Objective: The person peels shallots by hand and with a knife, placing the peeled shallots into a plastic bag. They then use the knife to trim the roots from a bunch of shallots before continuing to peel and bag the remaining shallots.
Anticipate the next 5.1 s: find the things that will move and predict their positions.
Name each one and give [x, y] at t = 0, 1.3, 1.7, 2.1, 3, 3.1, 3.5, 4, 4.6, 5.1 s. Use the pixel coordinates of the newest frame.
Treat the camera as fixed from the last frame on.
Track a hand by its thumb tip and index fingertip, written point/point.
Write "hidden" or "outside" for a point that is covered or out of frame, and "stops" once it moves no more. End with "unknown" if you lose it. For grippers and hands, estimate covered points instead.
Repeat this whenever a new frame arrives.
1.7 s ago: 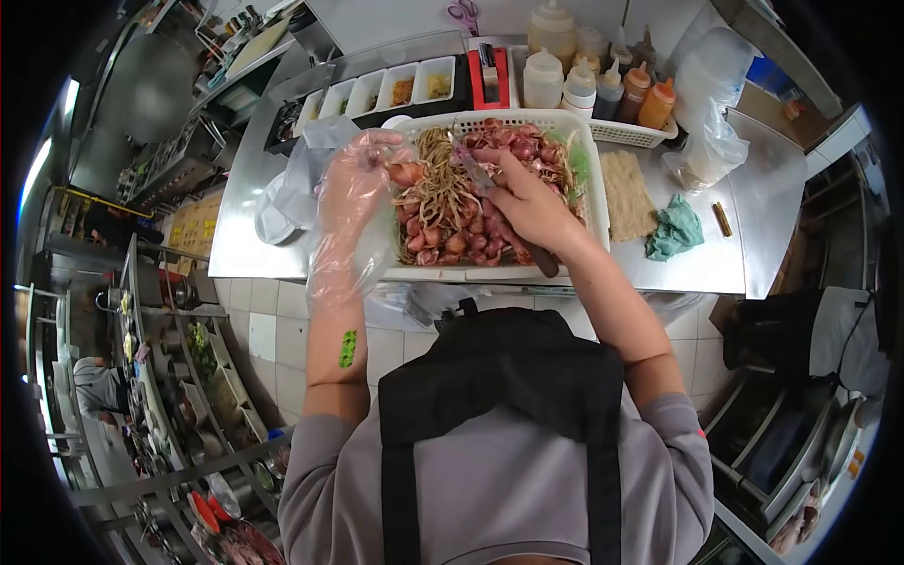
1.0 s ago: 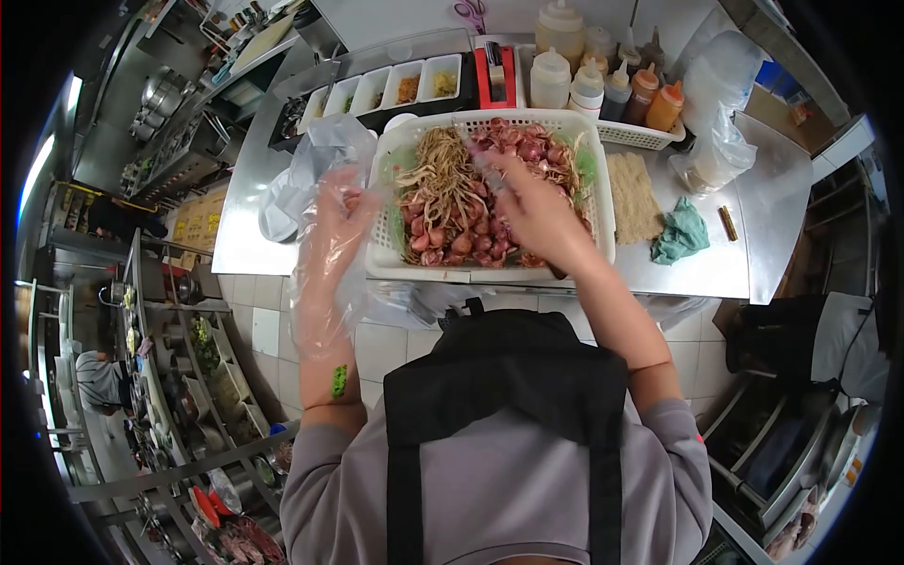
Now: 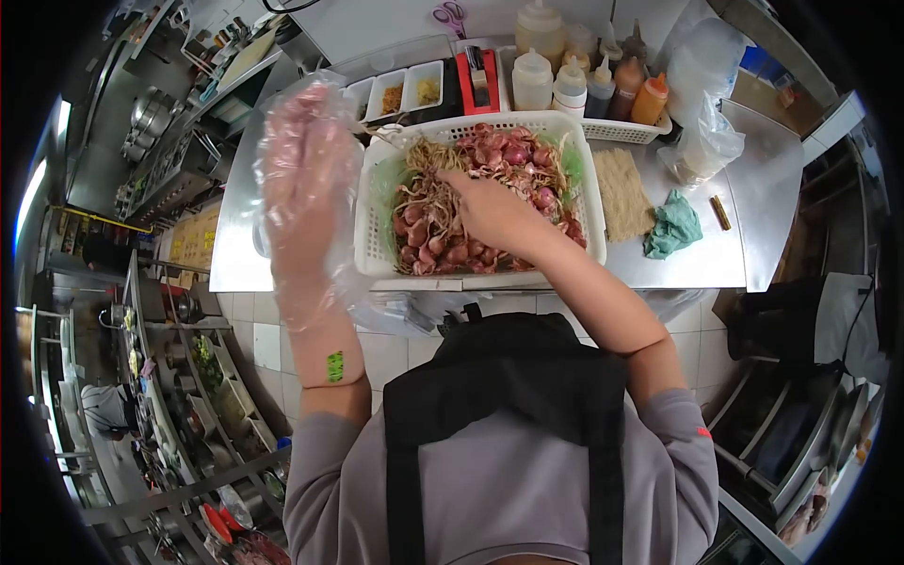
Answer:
small paring knife: hidden [445, 165] [490, 132] [516, 193] [504, 178] [535, 139] [547, 181] [489, 171] [475, 180] [474, 189]
shallot: hidden [419, 149] [451, 155] [442, 161] [470, 164] [463, 162] [436, 158] [459, 175] stops
left hand: [333, 114]/[323, 92] [418, 172]/[435, 158] [454, 164]/[464, 152] [429, 161]/[439, 145] [479, 166]/[486, 156] [500, 186]/[508, 173] [424, 160]/[427, 148] [464, 183]/[456, 160] [444, 178]/[451, 155] [454, 186]/[459, 161]
right hand: [467, 209]/[445, 177] [468, 178]/[441, 139] [501, 156]/[484, 128] [517, 200]/[512, 179] [509, 176]/[499, 148] [532, 158]/[526, 128] [546, 192]/[532, 165] [501, 182]/[484, 156] [482, 194]/[462, 158] [480, 200]/[464, 170]

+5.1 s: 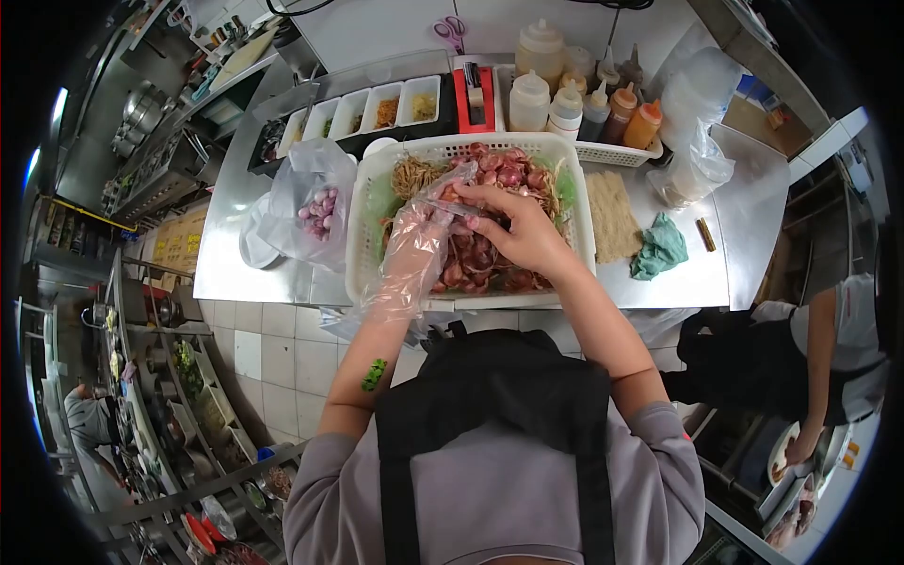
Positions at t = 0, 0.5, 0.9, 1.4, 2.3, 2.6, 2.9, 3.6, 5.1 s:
small paring knife: [472, 212] [484, 205] [507, 186] [528, 213] [496, 220] [487, 198] [473, 205] stops
left hand: [452, 208]/[458, 183] [471, 212]/[475, 185] [463, 203]/[467, 181] [444, 203]/[454, 183] [472, 218]/[467, 166] [429, 189]/[442, 165] [437, 199]/[452, 181] [437, 195]/[438, 175] [444, 199]/[446, 182]
right hand: [477, 223]/[463, 192] [477, 213]/[476, 192] [508, 195]/[501, 187] [537, 231]/[520, 202] [477, 238]/[466, 207] [475, 213]/[471, 182] [474, 215]/[461, 179] [470, 216]/[454, 185] [473, 216]/[459, 191]

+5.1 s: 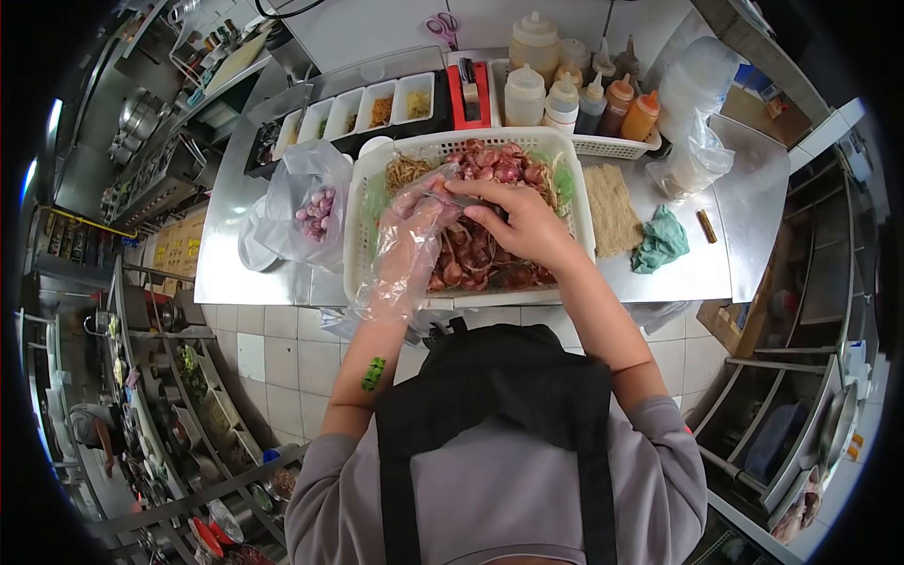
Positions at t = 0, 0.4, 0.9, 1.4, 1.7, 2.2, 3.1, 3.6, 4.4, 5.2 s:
left hand: [439, 196]/[441, 180] [447, 192]/[447, 180] [431, 195]/[436, 181] [433, 196]/[437, 184] [432, 196]/[435, 183] [449, 203]/[449, 191] [445, 201]/[445, 181] [443, 195]/[445, 183] [452, 195]/[453, 174] [458, 211]/[456, 192]

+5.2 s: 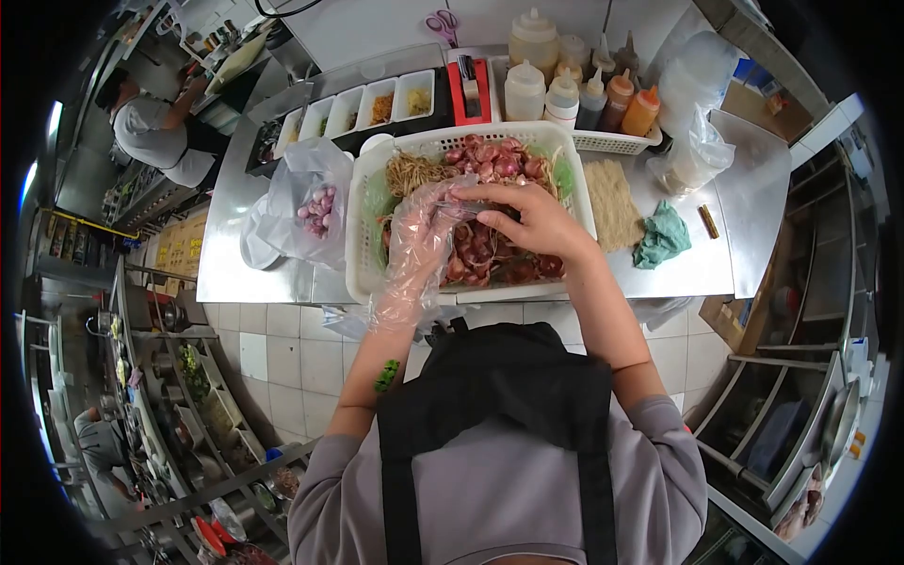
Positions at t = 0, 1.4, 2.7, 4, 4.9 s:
left hand: [459, 206]/[457, 187] [442, 184]/[447, 174] [448, 194]/[446, 173] [438, 191]/[449, 184] [446, 198]/[455, 186]

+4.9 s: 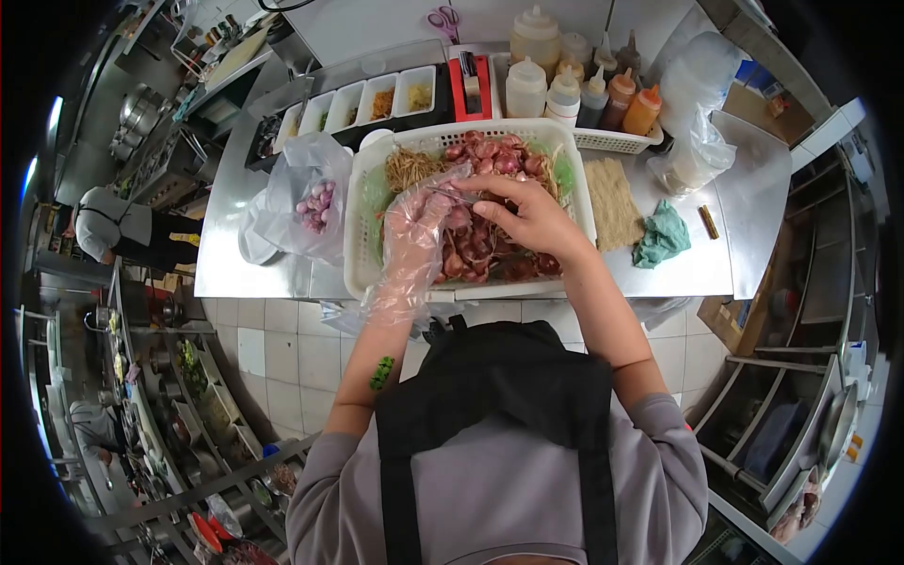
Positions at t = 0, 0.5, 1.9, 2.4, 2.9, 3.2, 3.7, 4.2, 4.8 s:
left hand: [446, 194]/[455, 183] [448, 184]/[444, 167] [447, 191]/[449, 180] [437, 181]/[439, 172] [443, 192]/[436, 178] [445, 197]/[437, 184] [447, 189]/[438, 168] stops
right hand: [478, 209]/[461, 184] [482, 195]/[464, 175] [486, 196]/[463, 186] [469, 199]/[452, 178] [484, 199]/[467, 172] [473, 216]/[454, 183] [486, 194]/[478, 170] [476, 211]/[460, 179] [475, 208]/[459, 188]

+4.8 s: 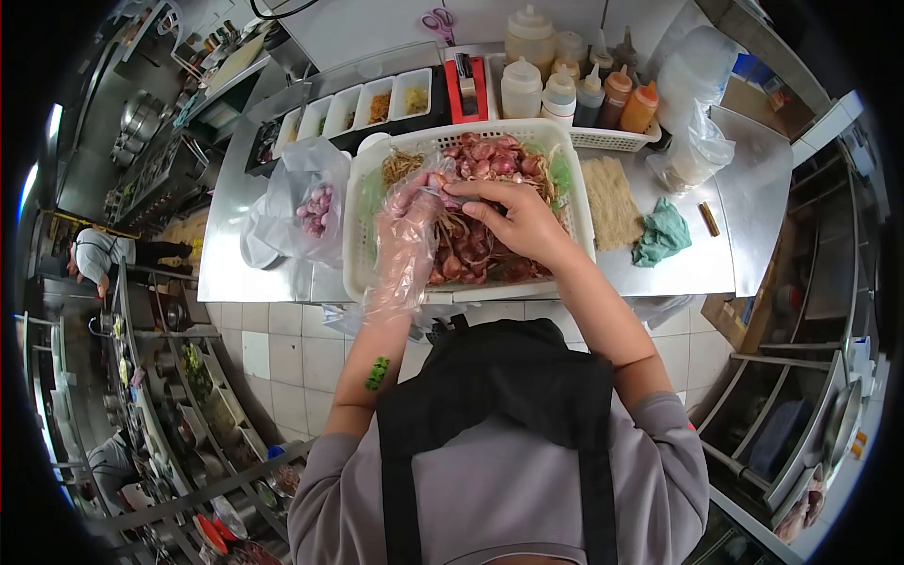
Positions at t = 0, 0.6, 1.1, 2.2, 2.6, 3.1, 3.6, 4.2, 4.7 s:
small paring knife: [460, 201] [473, 190] hidden [452, 198] [449, 201] [474, 181] [453, 199] [459, 198] [485, 167]
left hand: [431, 193]/[431, 177] [429, 188]/[430, 173] [407, 192]/[412, 174] [421, 196]/[417, 175] [424, 193]/[425, 177] [427, 188]/[429, 173] [428, 195]/[428, 179] [430, 193]/[435, 178] [267, 189]/[277, 178]
right hand: [469, 210]/[454, 191] [473, 198]/[456, 180] [494, 186]/[490, 176] [464, 212]/[452, 177] [462, 212]/[447, 183] [477, 191]/[465, 169] [463, 210]/[447, 184] [465, 209]/[449, 185] [488, 175]/[488, 158]

